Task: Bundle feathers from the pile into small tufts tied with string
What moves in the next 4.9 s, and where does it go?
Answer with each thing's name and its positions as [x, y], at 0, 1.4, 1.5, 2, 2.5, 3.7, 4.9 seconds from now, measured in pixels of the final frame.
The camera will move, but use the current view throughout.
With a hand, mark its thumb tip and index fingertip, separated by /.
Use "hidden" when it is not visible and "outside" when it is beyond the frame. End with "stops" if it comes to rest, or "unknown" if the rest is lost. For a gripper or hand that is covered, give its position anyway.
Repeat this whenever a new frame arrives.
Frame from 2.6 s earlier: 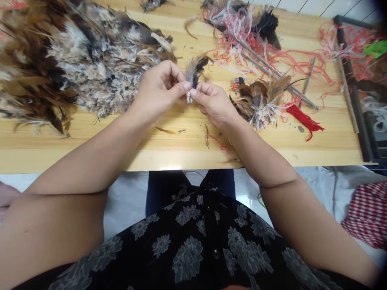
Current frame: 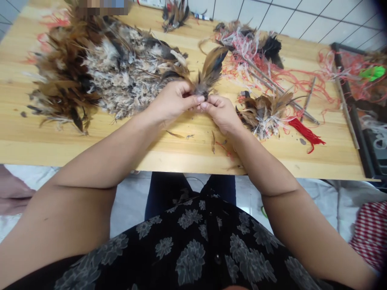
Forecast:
tuft of brown and black feathers: [204, 79] [202, 75] [208, 70] [213, 67] [208, 72] [207, 78] [205, 79]
left hand: [208, 98]/[196, 101] [199, 90]/[195, 92] [185, 79]/[183, 83] [185, 103]/[183, 102] [187, 105]/[188, 103] [188, 95]/[194, 97] [194, 88]/[199, 88]
right hand: [192, 98]/[200, 109] [189, 88]/[200, 106] [195, 85]/[203, 104] [204, 85]/[201, 100] [200, 89]/[200, 101] [200, 86]/[201, 104] [193, 97]/[200, 108]

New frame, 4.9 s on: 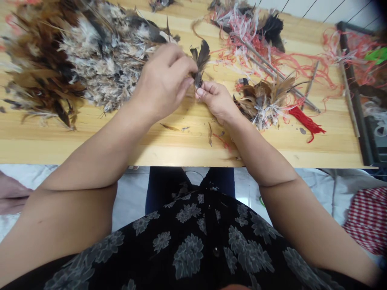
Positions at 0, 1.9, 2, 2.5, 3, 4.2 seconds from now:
tuft of brown and black feathers: [199, 64] [206, 52] [207, 53] [207, 52] [202, 58] [190, 70]
small thin brown feather: [169, 126] [170, 127] [173, 127] [190, 55] hidden hidden
left hand: [187, 74]/[193, 76] [158, 123]/[164, 121] [161, 124]/[167, 126] [190, 66]/[180, 65] [203, 78]/[190, 81] [195, 91]/[188, 93]
right hand: [188, 86]/[195, 98] [199, 68]/[203, 88] [198, 69]/[203, 88] [193, 71]/[198, 89] [190, 76]/[197, 93] [181, 90]/[192, 100]

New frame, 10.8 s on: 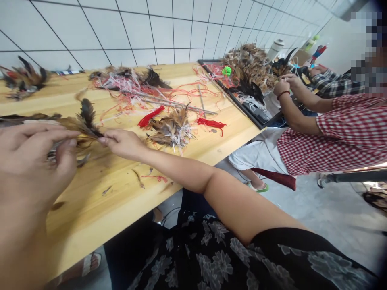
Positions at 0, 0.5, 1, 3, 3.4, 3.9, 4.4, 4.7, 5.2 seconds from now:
tuft of brown and black feathers: [86, 125] [89, 126] [97, 122] hidden [92, 120] [95, 120] [88, 129] [89, 129] [95, 123]
right hand: [96, 142]/[105, 147] [91, 142]/[105, 147] [103, 137]/[109, 144] unknown

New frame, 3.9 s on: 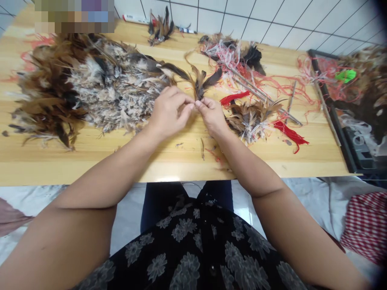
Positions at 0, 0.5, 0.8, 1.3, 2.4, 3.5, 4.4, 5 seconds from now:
tuft of brown and black feathers: [199, 85] [189, 90] [189, 90] [197, 86] [197, 83] [192, 87] [184, 90] [193, 86]
left hand: [193, 106]/[193, 106] [193, 106]/[189, 109] [196, 103]/[187, 105] [198, 104]/[188, 104] [192, 104]/[188, 104] [193, 104]/[179, 104] [195, 102]/[183, 106] [172, 123]/[168, 120]
right hand: [184, 92]/[198, 108] [177, 106]/[194, 114] [178, 108]/[194, 115] [185, 101]/[193, 109] [186, 99]/[194, 109] [180, 100]/[191, 112] [177, 105]/[184, 115] [185, 100]/[188, 111]

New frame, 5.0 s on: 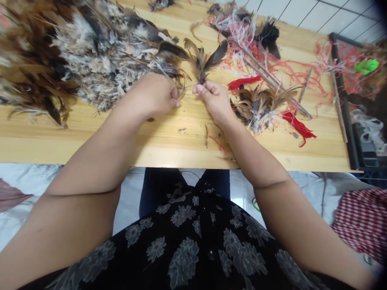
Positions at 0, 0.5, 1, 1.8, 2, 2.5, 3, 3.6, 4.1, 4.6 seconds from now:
left hand: [174, 107]/[170, 103] [192, 79]/[182, 80] [190, 86]/[185, 84] [177, 91]/[180, 91] [176, 94]/[182, 95] [176, 87]/[183, 88] [174, 69]/[178, 69] [198, 85]/[188, 91] [165, 70]/[168, 64] [132, 109]/[141, 112]
right hand: [190, 80]/[192, 95] [185, 81]/[189, 95] [184, 84]/[187, 97] [189, 76]/[192, 94] [186, 81]/[191, 95] [181, 86]/[192, 100] [184, 84]/[190, 97] [182, 85]/[186, 99] [188, 80]/[191, 95] [187, 83]/[190, 95]

